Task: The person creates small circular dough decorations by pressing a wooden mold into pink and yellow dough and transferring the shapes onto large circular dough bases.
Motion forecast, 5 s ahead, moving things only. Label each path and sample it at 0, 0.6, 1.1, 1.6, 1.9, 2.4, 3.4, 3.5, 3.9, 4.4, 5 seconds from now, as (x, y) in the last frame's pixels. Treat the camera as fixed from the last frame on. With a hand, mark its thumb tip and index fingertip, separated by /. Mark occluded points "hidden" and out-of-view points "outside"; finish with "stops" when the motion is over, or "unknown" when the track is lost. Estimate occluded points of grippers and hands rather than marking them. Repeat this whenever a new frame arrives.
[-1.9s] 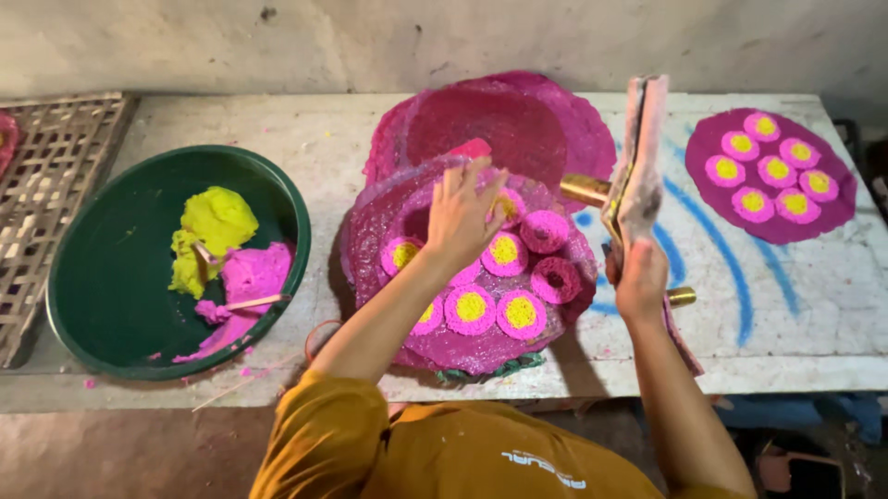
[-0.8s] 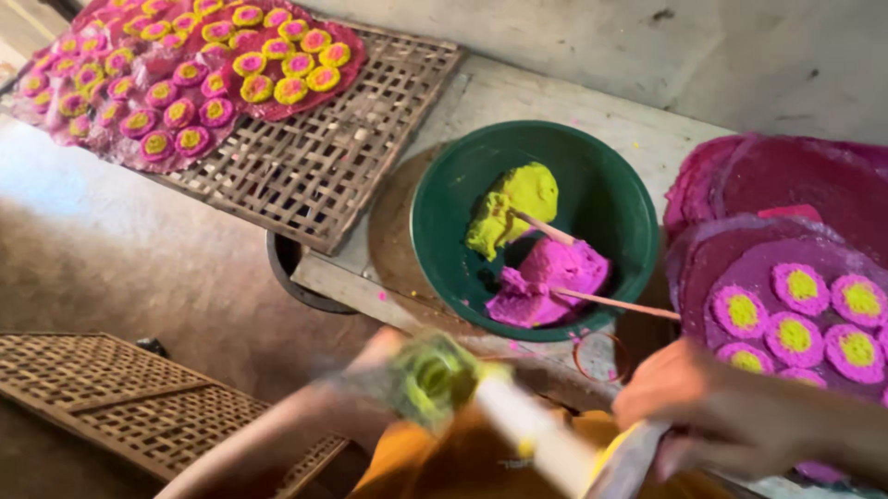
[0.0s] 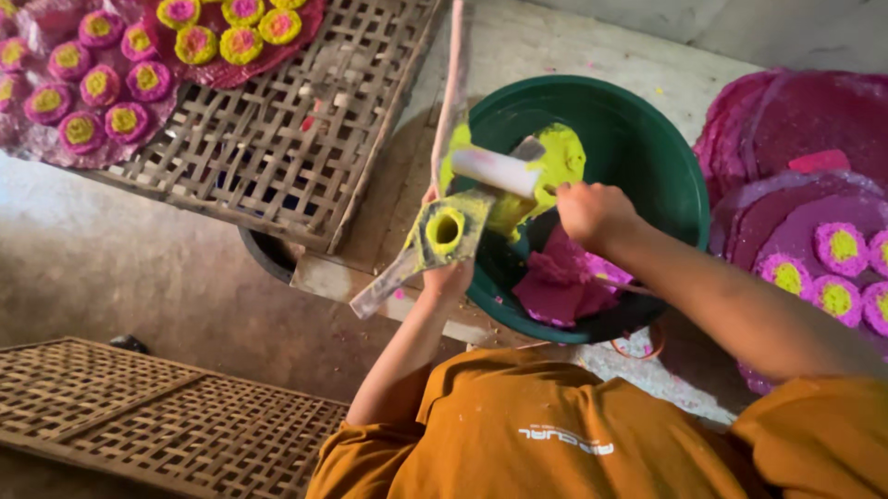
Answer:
wooden dough press with brass nozzle and yellow residue: (451, 215) (449, 224) (446, 191) (499, 209) (525, 211) (517, 206) (494, 202) (474, 196) (527, 211) (500, 195) (478, 166)
wooden spatula coated in yellow dough: (555, 190) (537, 232) (530, 260) (596, 264) (603, 257) (620, 239) (566, 243) (592, 236) (689, 245) (602, 212) (560, 148)
left hand: (477, 218)/(448, 184) (474, 225)/(446, 186) (470, 196)/(440, 158) (520, 214)/(507, 159) (524, 237)/(535, 179) (525, 225)/(530, 186) (510, 222)/(504, 172) (497, 210)/(487, 156) (548, 238)/(546, 167) (519, 212)/(520, 154) (506, 164)/(488, 117)
right hand: (565, 208)/(566, 204) (562, 258)/(551, 228) (563, 271)/(547, 263) (626, 286)/(606, 261) (601, 261)/(595, 252) (722, 259)/(665, 235) (618, 272)/(613, 251) (682, 275)/(660, 243) (583, 256)/(583, 237) (669, 235)/(646, 213) (608, 216)/(593, 163)

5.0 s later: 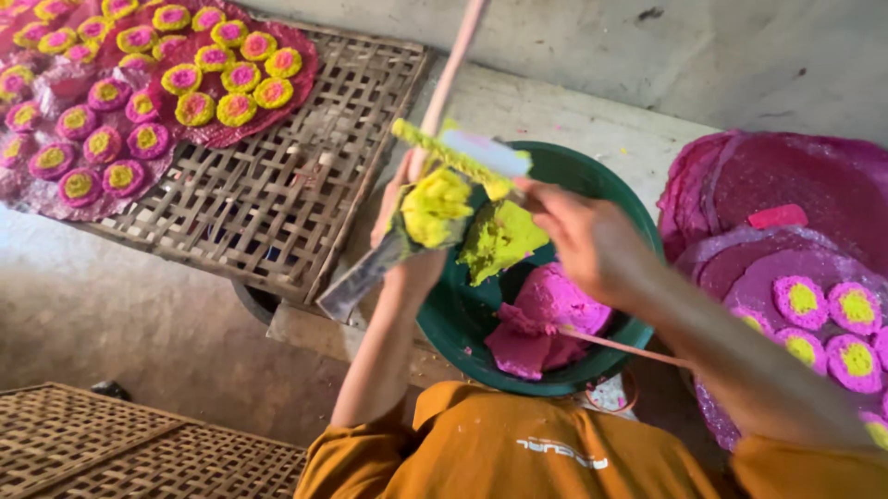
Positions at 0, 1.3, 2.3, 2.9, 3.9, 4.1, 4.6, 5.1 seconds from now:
wooden dough press with brass nozzle and yellow residue: (423, 201) (415, 192) outside outside outside outside outside outside
wooden spatula coated in yellow dough: (486, 177) (520, 241) (667, 276) stops
round magenta sheet with ten pink and yellow dough decorations: (805, 344) (805, 344) (805, 344) (805, 344) (701, 362) (714, 373) (713, 350) (713, 350)
round woven tray stacked with magenta sheets: (798, 347) (798, 347) (798, 347) (798, 347) (725, 375) (729, 383) (707, 353) (707, 353)
left hand: (448, 197)/(427, 157) (449, 225)/(440, 198) outside/(743, 488) (794, 449)/(808, 399) (632, 268)/(641, 239) (605, 295)/(596, 275) (589, 334)/(588, 313) (705, 334)/(703, 294)
right hand: (537, 235)/(517, 188) (550, 248)/(554, 248) outside outside outside outside outside outside/(864, 433)

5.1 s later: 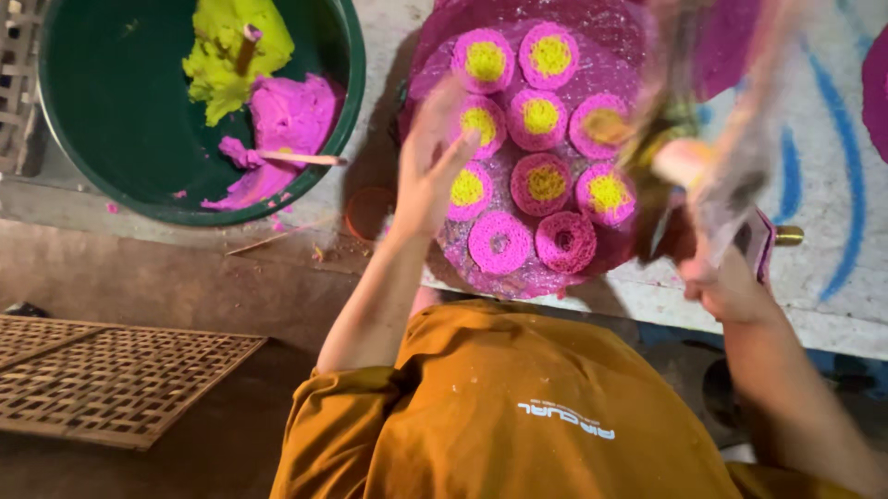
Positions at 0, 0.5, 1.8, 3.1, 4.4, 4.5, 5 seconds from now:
wooden dough press with brass nozzle and yellow residue: (687, 164) (599, 234) (634, 229) (723, 76) (697, 86) stops
round magenta sheet with ten pink and yellow dough decorations: (538, 146) (538, 146) (538, 146) (538, 146) (557, 182) (573, 198) (824, 241)
left hand: (460, 130)/(461, 80) (478, 137)/(504, 108) (528, 96)/(566, 116) (443, 201)/(434, 171) (490, 138)/(480, 134) (542, 140)/(533, 134) (886, 145)/(884, 135)
right hand: (677, 255)/(660, 206) (693, 248)/(629, 280) (695, 265)/(664, 301) (711, 113)/(740, 94) (728, 189)/(724, 192) (755, 208)/(749, 211) outside

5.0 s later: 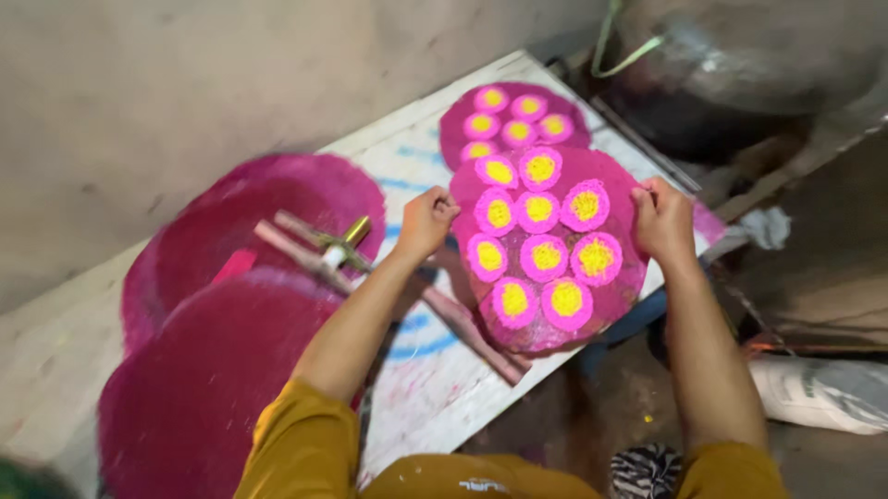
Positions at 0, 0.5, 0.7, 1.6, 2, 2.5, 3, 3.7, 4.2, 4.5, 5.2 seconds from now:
wooden dough press with brass nozzle and yellow residue: (333, 256) (333, 256) (333, 256) (318, 241) (314, 320) (198, 386) outside outside outside outside (212, 424)
round magenta sheet with ten pink and yellow dough decorations: (545, 243) (580, 221) (555, 204) stops
left hand: (460, 207)/(453, 204) (420, 254)/(414, 233) (265, 389)/(253, 372) outside outside outside outside outside outside outside outside/(84, 483)
right hand: (631, 182)/(633, 183) (588, 220)/(592, 209) (434, 268)/(435, 247) (353, 294)/(348, 263) (352, 370)/(338, 316) (242, 462)/(233, 391) (199, 489)/(234, 484) (166, 493)/(236, 493) (152, 497)/(206, 473) (203, 470)/(260, 477) (240, 446)/(268, 439)

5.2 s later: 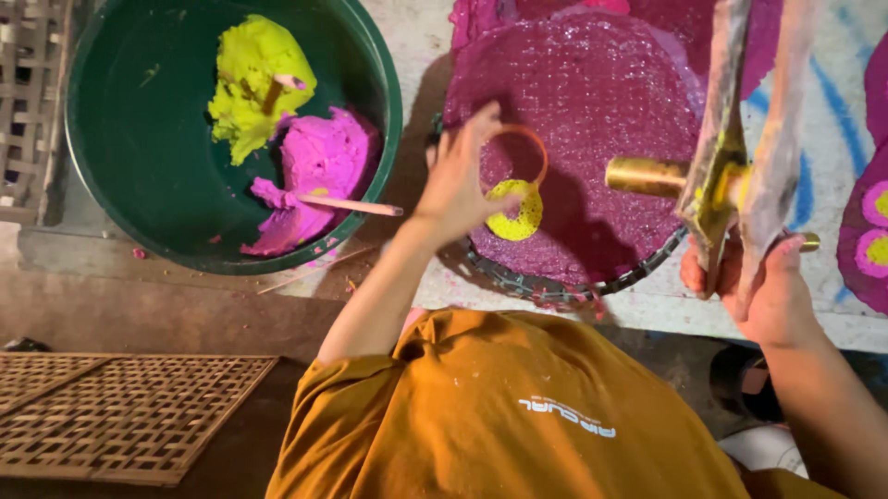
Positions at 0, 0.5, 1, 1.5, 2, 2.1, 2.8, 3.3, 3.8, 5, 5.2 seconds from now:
wooden dough press with brass nozzle and yellow residue: (735, 187) (578, 164) (538, 132) (533, 113) (710, 91) (736, 115) (791, 204) (791, 216) (800, 215) (708, 275) (668, 444)
thin orange ring: (513, 157) (514, 155) (515, 154) (515, 154) (522, 149) (520, 152) (522, 149) (516, 149) (507, 140) (553, 45) (553, 45)
left hand: (518, 204)/(494, 117) (490, 56)/(510, 45) (424, 47)/(440, 74) (430, 17)/(442, 48) (541, 122)/(532, 96) (539, 147)/(532, 121) (546, 167)/(556, 140) (537, 175)/(521, 110) (534, 175)/(514, 109) (671, 311)/(738, 250) (627, 422)/(648, 388)
right hand: (803, 242)/(694, 231) (643, 162)/(621, 215) (577, 133)/(609, 185) (572, 124)/(574, 131) (763, 118)/(700, 164) (786, 152)/(706, 180) (823, 270)/(735, 241) (821, 276)/(734, 248) (821, 282)/(736, 252) (780, 377)/(763, 309) (754, 486)/(747, 392)

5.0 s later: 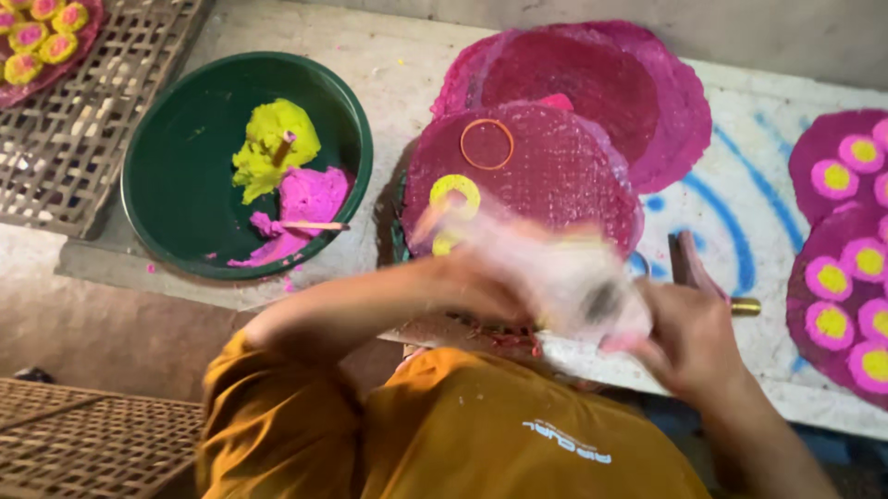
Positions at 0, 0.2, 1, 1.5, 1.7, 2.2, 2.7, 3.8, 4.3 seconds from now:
wooden dough press with brass nozzle and yellow residue: (576, 284) (540, 419) (193, 248) (170, 176) (190, 163) (137, 134) (131, 138) (131, 108) (175, 103)
wooden spatula coated in yellow dough: (284, 146) (284, 146) (284, 146) (284, 146) (284, 146) (284, 146) (294, 135) (197, 86) (258, 124)
left hand: (551, 314)/(593, 264) (518, 415)/(538, 388) (153, 291)/(203, 272) (226, 221)/(229, 198) (214, 184)/(196, 150) (136, 124)/(128, 100) (155, 137)/(101, 108) (161, 115)/(108, 73) (202, 125)/(163, 77)
right hand: (628, 362)/(627, 321) (590, 433)/(580, 349) (321, 165)/(300, 160) (219, 179)/(201, 136) (215, 151)/(200, 133) (241, 122)/(218, 109) (313, 138)/(323, 138) (257, 140)/(238, 104) (282, 148)/(269, 116)

